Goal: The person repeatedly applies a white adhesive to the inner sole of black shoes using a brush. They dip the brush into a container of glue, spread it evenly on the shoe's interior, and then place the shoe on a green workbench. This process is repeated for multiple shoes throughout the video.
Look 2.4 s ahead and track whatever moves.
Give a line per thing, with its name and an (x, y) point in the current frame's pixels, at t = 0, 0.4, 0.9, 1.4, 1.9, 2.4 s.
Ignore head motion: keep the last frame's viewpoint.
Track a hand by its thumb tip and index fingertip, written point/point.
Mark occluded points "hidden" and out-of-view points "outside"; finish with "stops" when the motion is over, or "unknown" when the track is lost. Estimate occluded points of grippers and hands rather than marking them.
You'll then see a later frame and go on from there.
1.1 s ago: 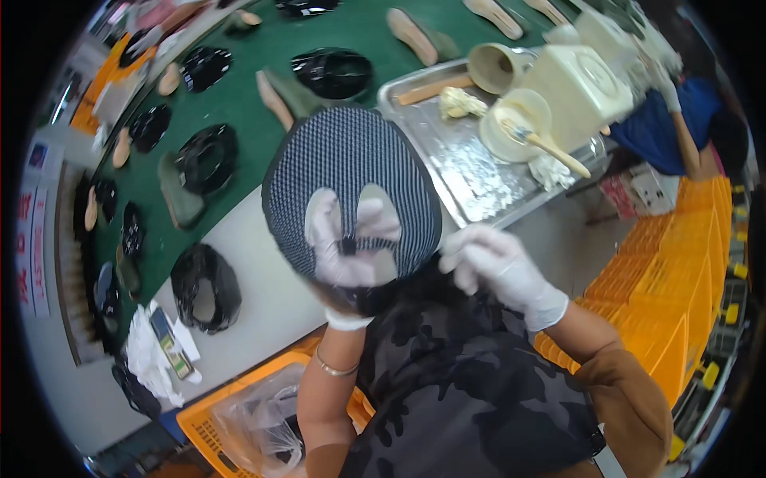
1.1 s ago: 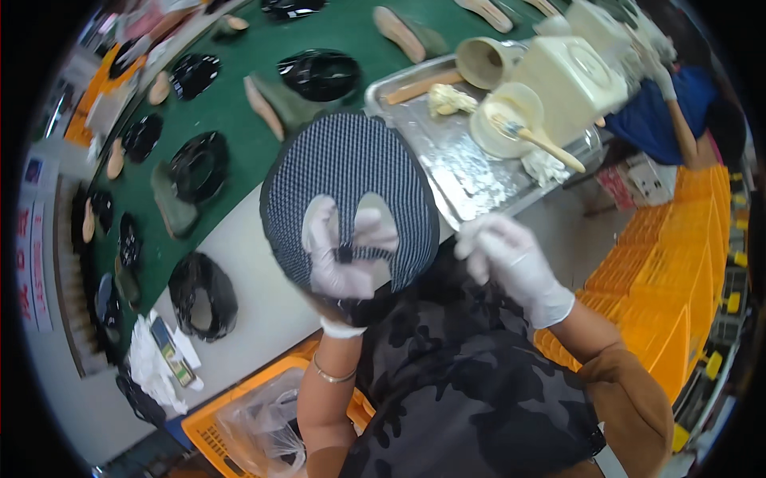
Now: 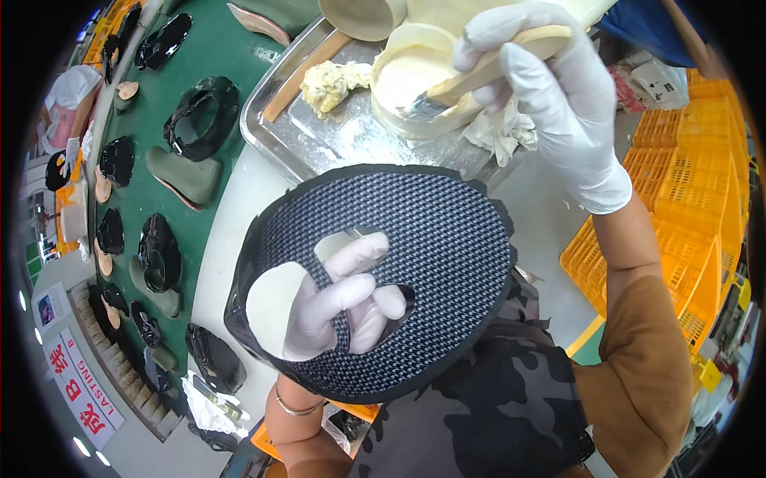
black shoe upper with mesh lining: (377, 282) (391, 283) (388, 294) (377, 288) (376, 308) (358, 306)
wooden-handled glue brush: (488, 71) (513, 122) (457, 146) (412, 107) (367, 194) (365, 173)
left hand: (353, 283)/(381, 250) (380, 282)/(407, 251) (380, 290)/(396, 249) (361, 295)/(373, 253) (363, 309)/(373, 268) (344, 312)/(348, 270)
right hand: (502, 62)/(488, 24) (431, 201)/(399, 104) (379, 173)/(375, 132) (383, 122)/(379, 96) (318, 238)/(315, 207) (347, 200)/(333, 150)

